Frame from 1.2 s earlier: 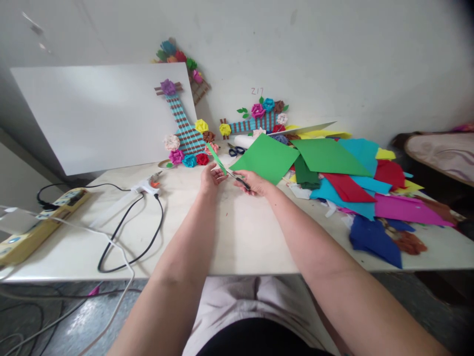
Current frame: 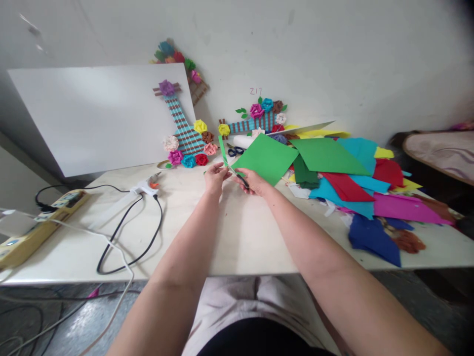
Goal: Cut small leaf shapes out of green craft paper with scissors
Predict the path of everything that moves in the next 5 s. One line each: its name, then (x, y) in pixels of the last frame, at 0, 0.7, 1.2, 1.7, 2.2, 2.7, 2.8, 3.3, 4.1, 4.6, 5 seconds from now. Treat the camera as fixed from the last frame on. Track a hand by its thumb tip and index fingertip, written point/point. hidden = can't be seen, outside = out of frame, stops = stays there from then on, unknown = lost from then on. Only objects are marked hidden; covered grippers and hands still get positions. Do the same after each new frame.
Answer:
left hand: (229, 167)/(223, 165) (233, 169)/(227, 170) stops

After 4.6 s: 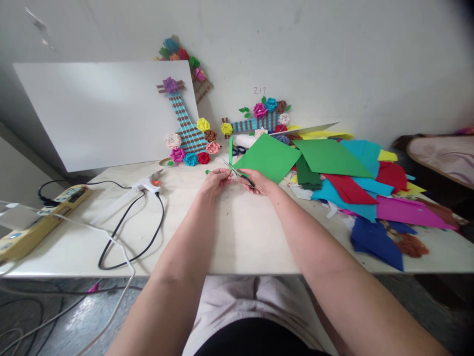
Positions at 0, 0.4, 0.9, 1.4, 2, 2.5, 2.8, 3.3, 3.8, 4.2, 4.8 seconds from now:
narrow green paper strip: (230, 154) (230, 154) (229, 154) (228, 154) (227, 154) (227, 154) (226, 154) (228, 154) (228, 154) (225, 158) (214, 168)
right hand: (237, 178)/(236, 170) (237, 178)/(236, 170) (236, 180)/(235, 171) (236, 179)/(235, 171) (235, 179)/(233, 172) (234, 179)/(232, 172) (233, 178)/(233, 171) (234, 177)/(231, 174) (233, 178)/(232, 171) (232, 178)/(233, 170) (242, 176)/(247, 174)

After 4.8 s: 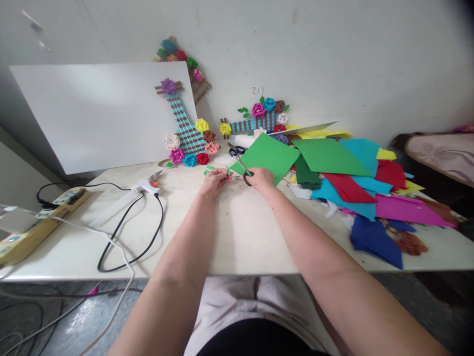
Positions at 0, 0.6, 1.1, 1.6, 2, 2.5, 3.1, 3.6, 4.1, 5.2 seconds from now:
black-handled scissors: (244, 170) (248, 177) (248, 180) hidden hidden hidden hidden hidden hidden (258, 177)
left hand: (229, 171)/(227, 172) (232, 172)/(230, 173) (234, 173)/(231, 174) (235, 173)/(232, 174) (235, 173)/(233, 174) (235, 173)/(233, 174) (236, 173)/(233, 174) (241, 174)/(238, 174) (236, 173)/(233, 173) (237, 169)/(233, 173)
right hand: (241, 176)/(246, 175) (249, 180)/(253, 175) (243, 172)/(241, 176) (236, 174)/(234, 177) (236, 175)/(234, 177) (236, 175)/(233, 177) (236, 175)/(235, 177) (240, 175)/(239, 178) stops

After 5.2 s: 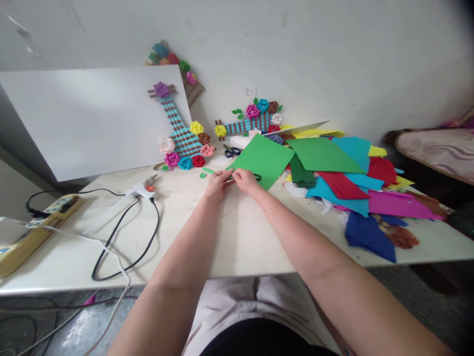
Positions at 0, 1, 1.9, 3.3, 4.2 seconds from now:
right hand: (233, 174)/(235, 180) (228, 178)/(234, 181) (236, 174)/(234, 172) (236, 168)/(241, 171) (238, 171)/(237, 174)

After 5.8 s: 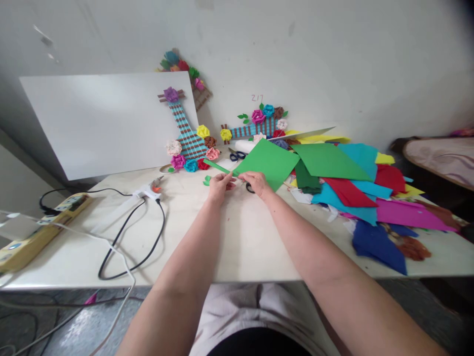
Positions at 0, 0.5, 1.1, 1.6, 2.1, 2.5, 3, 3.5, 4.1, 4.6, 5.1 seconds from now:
narrow green paper strip: (218, 167) (218, 170) (214, 173) (212, 171) (209, 173) (210, 173) (208, 173) (210, 174) (215, 172) stops
left hand: (233, 172)/(230, 178) (235, 174)/(230, 180) (228, 170)/(228, 177) (224, 171)/(220, 175) (220, 173)/(219, 173) (219, 172)/(218, 173) (217, 171)/(217, 172) (216, 172)/(217, 172) (225, 171)/(223, 171) stops
right hand: (242, 175)/(237, 179) (251, 180)/(248, 178) (257, 184)/(253, 181) (256, 183)/(253, 182) (254, 178)/(251, 182) (249, 177)/(251, 183) (249, 175)/(252, 176) (246, 175)/(246, 185) (236, 180)/(241, 186) stops

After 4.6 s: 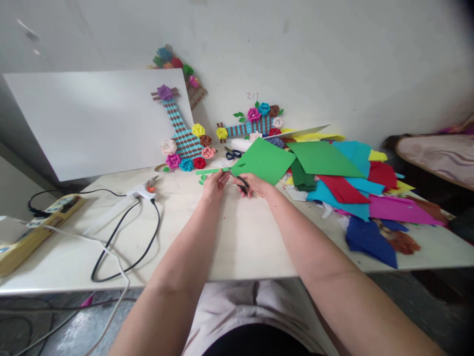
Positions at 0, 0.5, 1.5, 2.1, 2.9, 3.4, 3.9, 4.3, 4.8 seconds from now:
left hand: (222, 170)/(221, 171) (222, 170)/(221, 171) (221, 170)/(221, 170) (222, 169)/(220, 171) (221, 168)/(218, 173) (218, 167)/(215, 174) (214, 165)/(212, 173) stops

